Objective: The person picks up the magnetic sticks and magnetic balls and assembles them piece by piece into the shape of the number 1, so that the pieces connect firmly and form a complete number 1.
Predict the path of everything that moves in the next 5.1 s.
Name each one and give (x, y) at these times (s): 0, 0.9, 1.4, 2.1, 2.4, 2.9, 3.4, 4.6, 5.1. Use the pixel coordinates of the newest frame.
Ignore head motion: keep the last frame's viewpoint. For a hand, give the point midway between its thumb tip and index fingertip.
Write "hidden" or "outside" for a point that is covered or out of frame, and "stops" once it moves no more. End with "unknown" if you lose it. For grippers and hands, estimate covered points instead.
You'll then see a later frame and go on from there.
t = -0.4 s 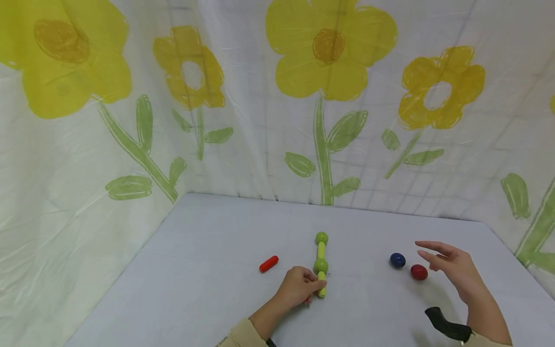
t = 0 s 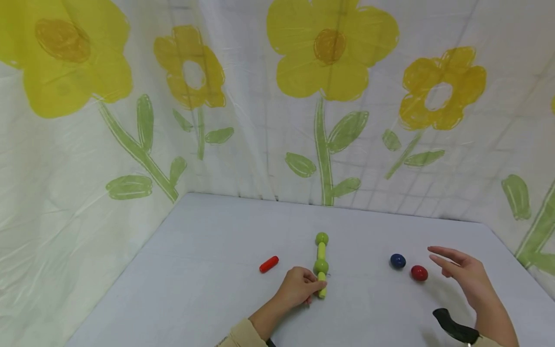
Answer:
red magnetic ball: (419, 273) (419, 273) (419, 273) (419, 272) (419, 272) (418, 272) (412, 277) (373, 283) (357, 286)
right hand: (424, 252) (421, 265) (416, 269) (415, 272) (414, 271) (416, 272) (411, 276) (369, 284) (355, 284)

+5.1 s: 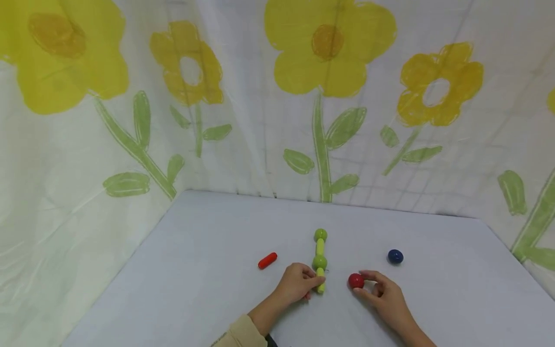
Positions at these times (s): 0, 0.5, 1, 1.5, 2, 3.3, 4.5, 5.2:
red magnetic ball: (356, 281) (345, 291) (328, 301) (320, 304) (321, 299) stops
left hand: (318, 282) (319, 282) (319, 282) (319, 282) (319, 282) (271, 252) (265, 256) (266, 260)
right hand: (353, 280) (342, 293) (326, 301) stops

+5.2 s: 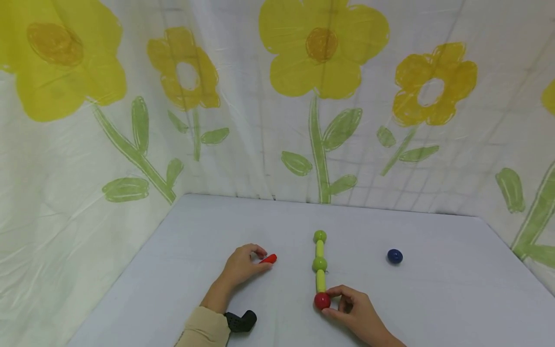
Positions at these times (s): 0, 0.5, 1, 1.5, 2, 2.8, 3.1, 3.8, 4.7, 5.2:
red magnetic ball: (322, 301) (324, 300) (327, 295) (327, 290) (329, 284) (326, 272) stops
red magnetic stick: (268, 260) (267, 258) (268, 255) (278, 259) (285, 258) (298, 267) (307, 279) (312, 287) (316, 290) (316, 291)
green magnetic stick-and-ball chain: (319, 264) (321, 263) (322, 260) (323, 256) (325, 251) (323, 243) stops
left hand: (265, 262) (264, 261) (264, 258) (275, 257) (282, 259) (296, 269) (304, 278) (310, 287) stops
right hand: (321, 303) (322, 302) (325, 298) (326, 293) (327, 286) (324, 275) stops

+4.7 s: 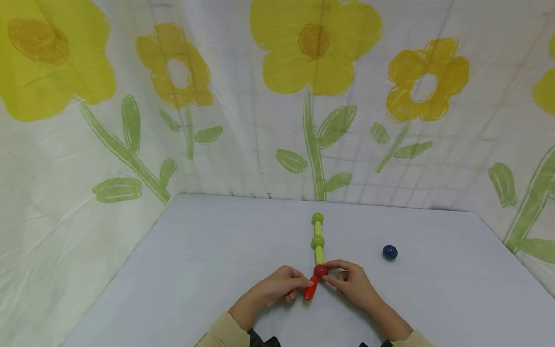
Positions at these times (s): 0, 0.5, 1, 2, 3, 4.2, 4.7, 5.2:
right hand: (319, 273) (319, 273) (319, 273) (318, 275) (318, 274) (328, 264) (372, 241) (390, 243)

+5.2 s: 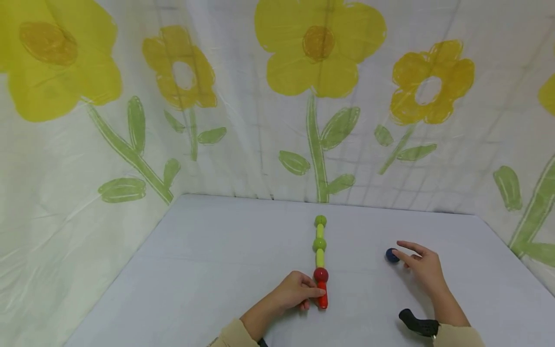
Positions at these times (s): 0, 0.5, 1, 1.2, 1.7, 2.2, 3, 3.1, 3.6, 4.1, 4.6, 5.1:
blue magnetic ball: (392, 254) (392, 255) (391, 254) (391, 254) (390, 255) (381, 262) (366, 285) (365, 287) (352, 299) (339, 310) (331, 316) (323, 316)
right hand: (393, 246) (391, 251) (389, 253) (389, 253) (389, 256) (379, 262) (363, 286) (361, 288) (347, 299) (334, 309) (329, 316) (321, 317)

